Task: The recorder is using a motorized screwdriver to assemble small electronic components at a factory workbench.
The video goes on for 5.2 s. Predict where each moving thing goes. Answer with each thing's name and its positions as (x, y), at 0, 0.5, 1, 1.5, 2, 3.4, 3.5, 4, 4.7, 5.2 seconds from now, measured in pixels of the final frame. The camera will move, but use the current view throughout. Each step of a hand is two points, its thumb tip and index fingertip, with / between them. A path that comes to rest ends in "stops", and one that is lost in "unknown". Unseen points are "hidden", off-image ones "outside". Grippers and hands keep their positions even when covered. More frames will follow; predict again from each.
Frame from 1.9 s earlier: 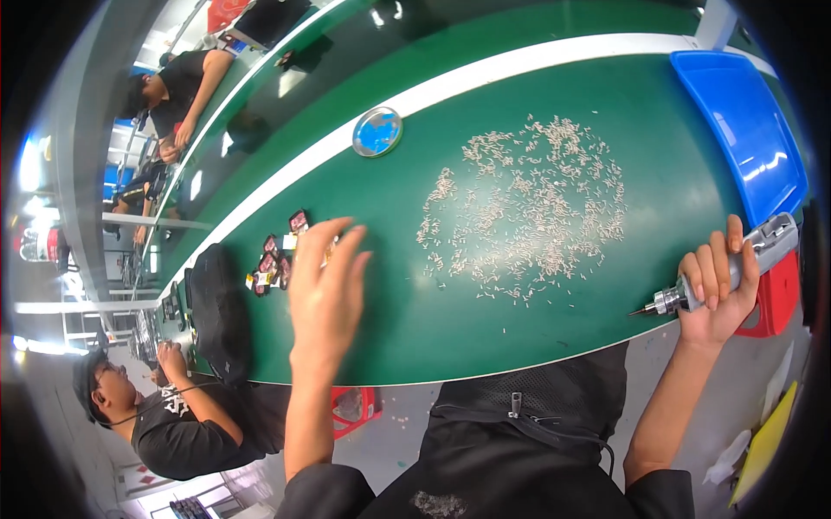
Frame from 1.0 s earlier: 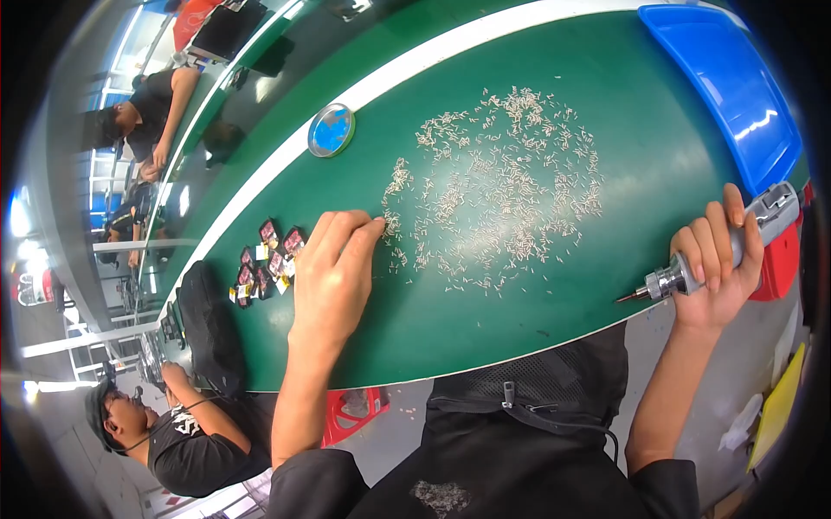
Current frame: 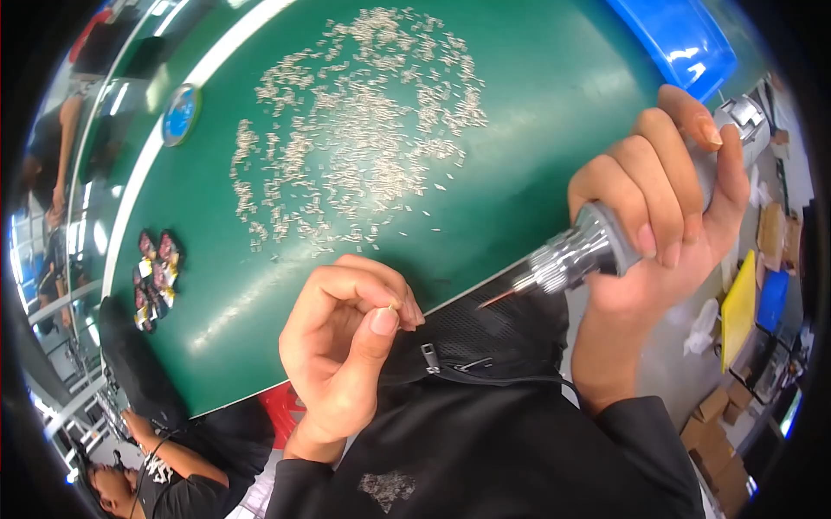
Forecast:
gray electric screwdriver: (636, 214) (625, 245) (623, 244) (656, 182) (650, 149) (678, 225) (679, 227) (659, 235) (756, 223) (731, 163)
small black and red electronic component: hidden hidden hidden hidden hidden (662, 108) (666, 112) (671, 172) (655, 177) (642, 161)
tiny silver screw: (393, 309) (449, 325) (465, 311) (488, 266) (515, 208) (585, 293) (583, 297) (554, 299) (669, 221) (641, 161)
left hand: (391, 309)/(387, 298) (443, 330)/(439, 318) (442, 307)/(452, 303) (426, 299)/(412, 254) outside (529, 146)/(583, 114) (533, 147)/(586, 115) (557, 191)/(599, 164) (541, 229)/(585, 182) (543, 223)/(581, 179)
right hand: (724, 130)/(707, 143) (733, 153)/(711, 165) (724, 161)/(693, 176) (698, 128)/(679, 133) (657, 130)/(639, 130) (678, 222)/(657, 227) (677, 225)/(657, 229) (651, 218)/(642, 219) unknown

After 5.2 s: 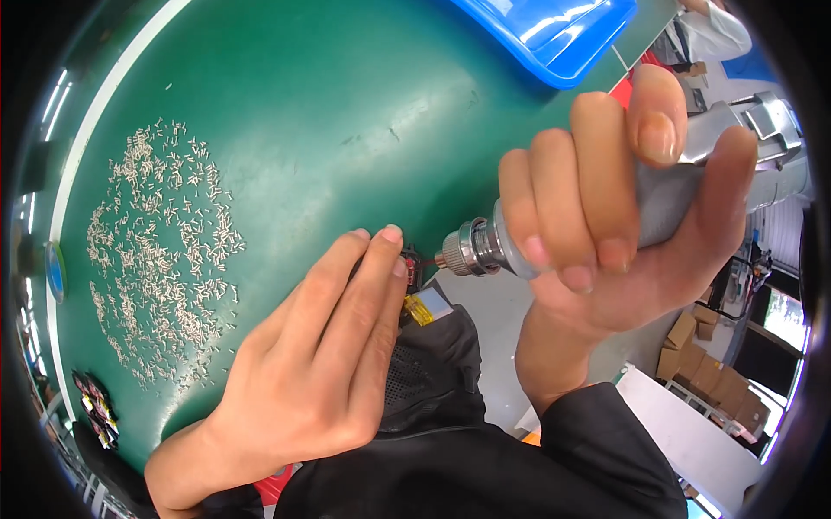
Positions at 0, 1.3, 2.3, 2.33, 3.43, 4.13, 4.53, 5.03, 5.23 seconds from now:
gray electric screwdriver: (623, 208) (524, 217) (502, 237) (497, 239) (467, 429) (476, 393) (523, 314) (507, 190) (519, 188)
small black and red electronic component: (410, 275) (83, 444) hidden hidden hidden hidden hidden hidden hidden
tiny silver screw: hidden hidden hidden hidden (293, 461) (326, 426) (299, 425) hidden hidden
left hand: (357, 316)/(381, 263) (112, 435)/(91, 418) (116, 353)/(109, 352) (118, 362)/(111, 363) (282, 461)/(292, 453) (330, 418)/(312, 420) (248, 411)/(206, 410) outside outside
right hand: (741, 137)/(661, 166) (612, 158)/(578, 162) (558, 164)/(524, 198) (556, 163)/(523, 197) (675, 411)/(599, 448) (648, 323)/(579, 391) (627, 230)/(579, 269) (525, 166)/(488, 181) (517, 161)/(481, 182)

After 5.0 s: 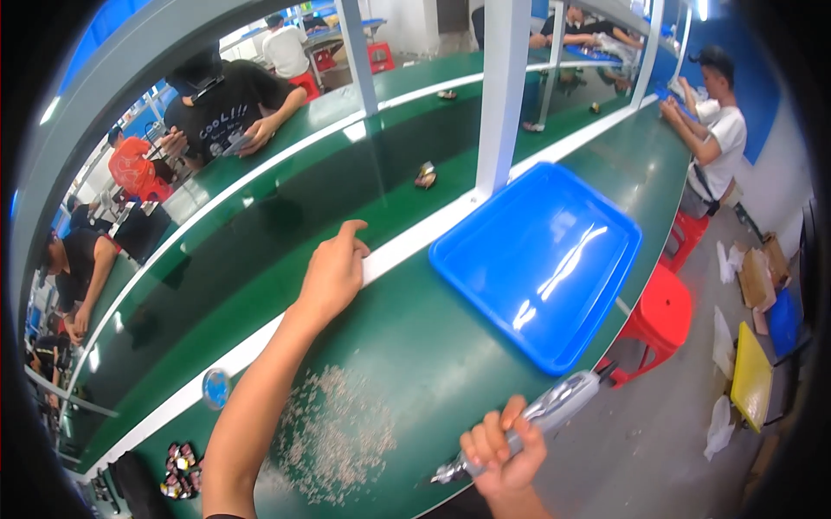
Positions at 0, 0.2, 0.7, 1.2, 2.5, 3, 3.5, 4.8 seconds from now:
gray electric screwdriver: (519, 428) (525, 427) (526, 418) (528, 430) (534, 464) (554, 438) (533, 447) (503, 439)
small black and red electronic component: (426, 176) (426, 176) (422, 179) (433, 329) (470, 462) (473, 466) (478, 467) hidden
tiny silver screw: hidden hidden hidden hidden (456, 508) (490, 458) (476, 457) hidden
left hand: (360, 251)/(364, 232) (410, 212)/(413, 190) (415, 187)/(416, 169) (403, 340)/(440, 307) (442, 471)/(462, 451) (443, 473)/(460, 455) (448, 473)/(465, 456) (216, 469)/(209, 450)
right hand: (528, 418)/(512, 425) (525, 416)/(509, 425) (524, 424)/(508, 434) (530, 431)/(512, 442) (534, 449)/(523, 460) (617, 395)/(564, 423) (575, 419)/(547, 440) (521, 408)/(510, 415)

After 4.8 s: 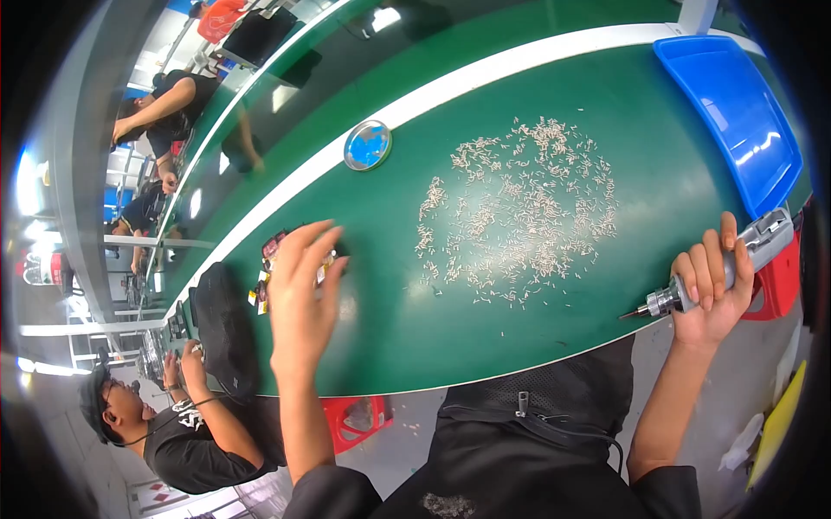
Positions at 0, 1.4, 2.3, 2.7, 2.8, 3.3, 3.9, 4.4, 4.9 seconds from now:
gray electric screwdriver: (717, 270) hidden (706, 320) (705, 344) (707, 349) (710, 345) (732, 285) (731, 260) (730, 263)
tiny silver screw: hidden (420, 203) (543, 358) (574, 373) (580, 372) (591, 361) (635, 304) (643, 291) (644, 317)
left hand: (336, 260)/(336, 230) (404, 215)/(414, 197) (541, 349)/(546, 346) (569, 369)/(581, 371) (575, 370)/(585, 371) (585, 357)/(591, 356) (519, 267)/(517, 257) (618, 26)/outside (612, 10)/outside

